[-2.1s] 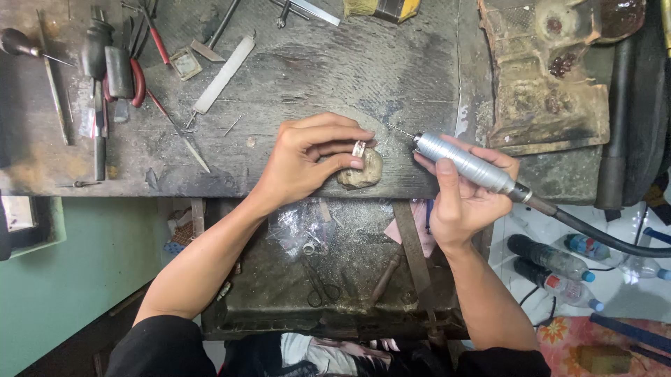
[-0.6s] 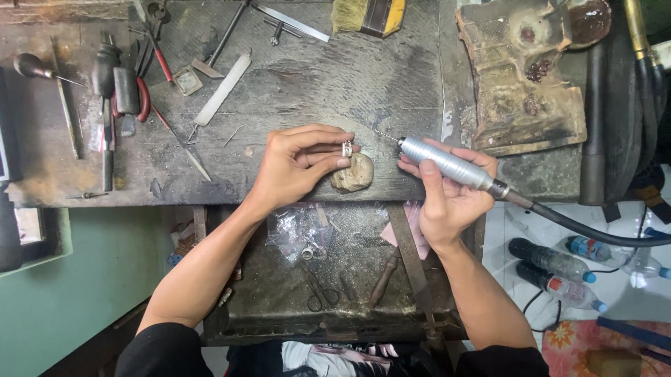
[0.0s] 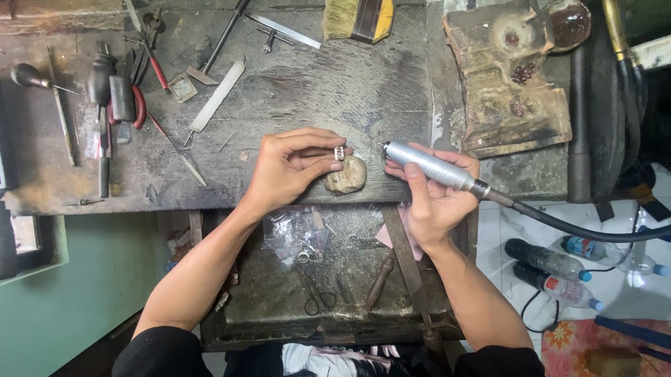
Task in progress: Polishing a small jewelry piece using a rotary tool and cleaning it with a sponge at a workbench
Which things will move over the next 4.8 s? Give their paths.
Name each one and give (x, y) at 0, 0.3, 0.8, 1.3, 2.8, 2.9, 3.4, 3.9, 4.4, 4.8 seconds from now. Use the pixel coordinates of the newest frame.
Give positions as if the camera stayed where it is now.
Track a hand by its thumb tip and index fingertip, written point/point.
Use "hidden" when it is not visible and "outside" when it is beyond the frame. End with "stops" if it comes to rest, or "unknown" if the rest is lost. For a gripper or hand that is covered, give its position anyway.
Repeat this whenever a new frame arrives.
left hand: (341, 166)/(342, 142) (341, 166)/(342, 142) (331, 147)/(339, 140) (338, 156)/(344, 132) (342, 164)/(339, 130) stops

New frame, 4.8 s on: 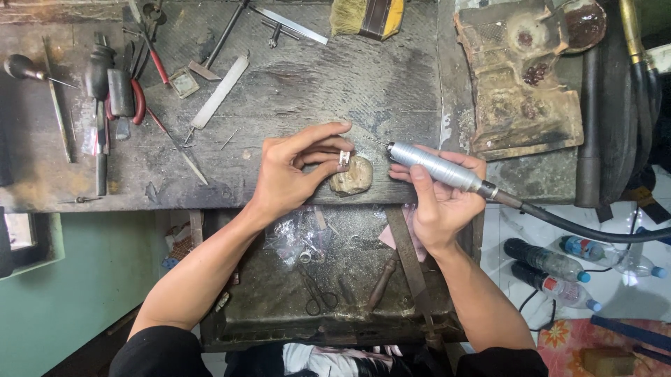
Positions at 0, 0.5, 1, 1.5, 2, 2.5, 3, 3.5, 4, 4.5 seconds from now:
small silver ring: (344, 158) (345, 154) (343, 153) (344, 148) (348, 152) (354, 154) (352, 153) (353, 156) (352, 156) (356, 152)
silver rotary tool handpiece: (437, 168) (438, 167) (439, 167) (439, 167) (449, 167) (450, 171) (444, 181) (439, 182) (438, 180) (432, 191)
left hand: (347, 163)/(348, 125) (348, 164)/(346, 124) (349, 164)/(343, 116) (349, 162)/(344, 124) (350, 166)/(349, 140) (353, 162)/(357, 153) (349, 160)/(360, 144) (347, 160)/(358, 146) (350, 164)/(360, 150) (354, 159)/(362, 143)
right hand: (415, 165)/(443, 155) (418, 163)/(448, 153) (419, 163)/(447, 154) (423, 166)/(448, 155) (431, 164)/(466, 155) (434, 167)/(473, 158) (447, 181)/(480, 162) (440, 186)/(476, 166) (430, 182)/(466, 167) (423, 191)/(461, 184)

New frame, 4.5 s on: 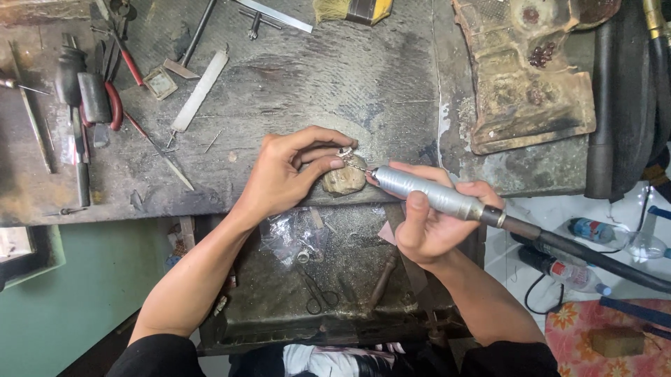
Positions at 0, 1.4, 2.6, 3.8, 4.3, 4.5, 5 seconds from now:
silver rotary tool handpiece: (428, 193) (422, 198) (423, 194) (444, 212) (438, 210) (428, 210) (421, 204)
left hand: (344, 159)/(352, 142) (346, 164)/(344, 164) (347, 163)/(343, 168) (347, 162)/(345, 162) (346, 163)/(355, 144) (349, 164)/(344, 162) (347, 163)/(339, 164)
right hand: (418, 193)/(459, 184) (406, 197)/(452, 195) (388, 181)/(408, 168) (412, 199)/(434, 181) (412, 203)/(440, 191) (396, 203)/(424, 193) (389, 197)/(416, 190)

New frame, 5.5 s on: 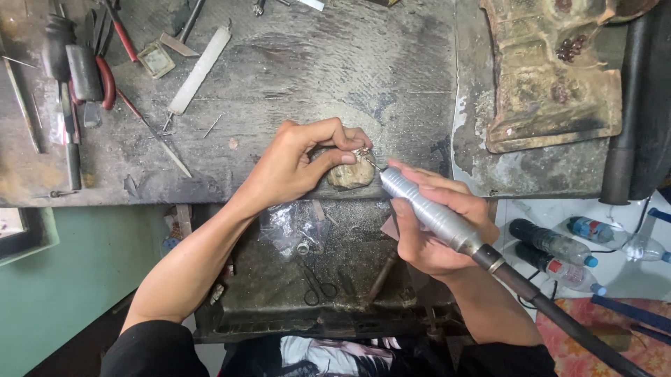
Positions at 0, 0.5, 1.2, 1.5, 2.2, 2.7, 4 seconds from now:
small silver ring: (361, 152) (362, 151) (362, 153) (362, 153) (363, 152) (351, 143) (349, 143)
silver rotary tool handpiece: (430, 210) (428, 209) (428, 207) (429, 207) (445, 203) (460, 198) (460, 188)
left hand: (355, 157)/(346, 158) (355, 158)/(348, 157) (356, 157)/(348, 160) (355, 157)/(348, 160) (357, 156)/(350, 157) (352, 157)/(352, 134) (349, 155)/(349, 134)
right hand: (395, 200)/(424, 191) (393, 200)/(422, 189) (389, 189)/(415, 185) (389, 188)/(413, 181) (399, 179)/(422, 178) (422, 195)/(462, 173) (434, 186)/(478, 163)

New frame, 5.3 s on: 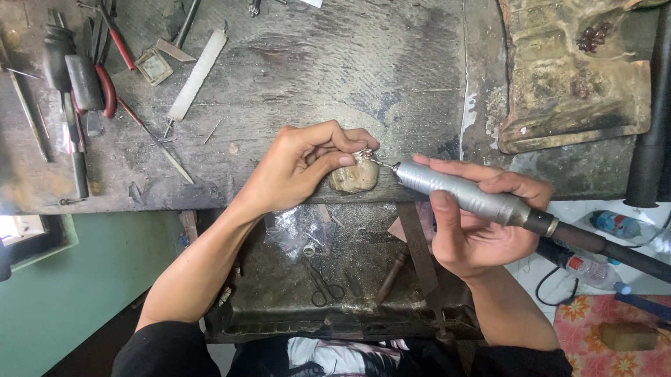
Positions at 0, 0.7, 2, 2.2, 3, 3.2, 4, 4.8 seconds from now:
silver rotary tool handpiece: (461, 194) (452, 187) (463, 208) (454, 206) (438, 206) (443, 199) (439, 202) (448, 212)
right hand: (437, 186)/(487, 187) (414, 179)/(455, 171) (437, 207)/(478, 202) (427, 204)/(471, 200) (400, 194)/(438, 185) (403, 186)/(434, 179) (397, 189)/(427, 180) (410, 204)/(460, 200)

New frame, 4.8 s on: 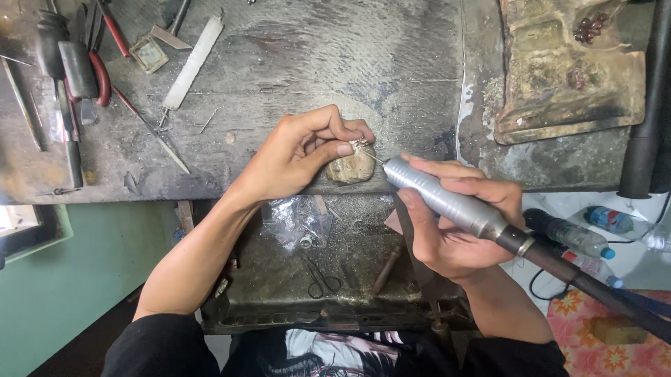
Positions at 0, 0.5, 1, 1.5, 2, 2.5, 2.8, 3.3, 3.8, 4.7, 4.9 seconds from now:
small silver ring: (359, 143) (361, 144) (361, 145) (359, 143) (353, 136) (342, 127) (340, 125) (338, 122) (356, 136) (360, 146) (362, 144)
silver rotary tool handpiece: (443, 199) (437, 191) (433, 190) (467, 208) (468, 189) (467, 174) (465, 171) (463, 170) (467, 164) (451, 184) (451, 173)
left hand: (352, 147)/(341, 150) (354, 148)/(344, 152) (351, 148)/(345, 150) (355, 148)/(335, 150) (349, 150)/(339, 139) (335, 132)/(346, 105) (336, 130)/(349, 105) (330, 121)/(348, 105) (348, 145)/(363, 124) (351, 150)/(343, 155) (353, 150)/(347, 152)
right hand: (406, 191)/(456, 187) (390, 181)/(436, 176) (384, 178)/(423, 168) (419, 189)/(461, 188) (432, 182)/(473, 175) (426, 163)/(469, 161) (423, 160)/(469, 158) (426, 159)/(469, 157) (442, 158)/(495, 134) (424, 178)/(474, 173) (410, 170)/(446, 152)

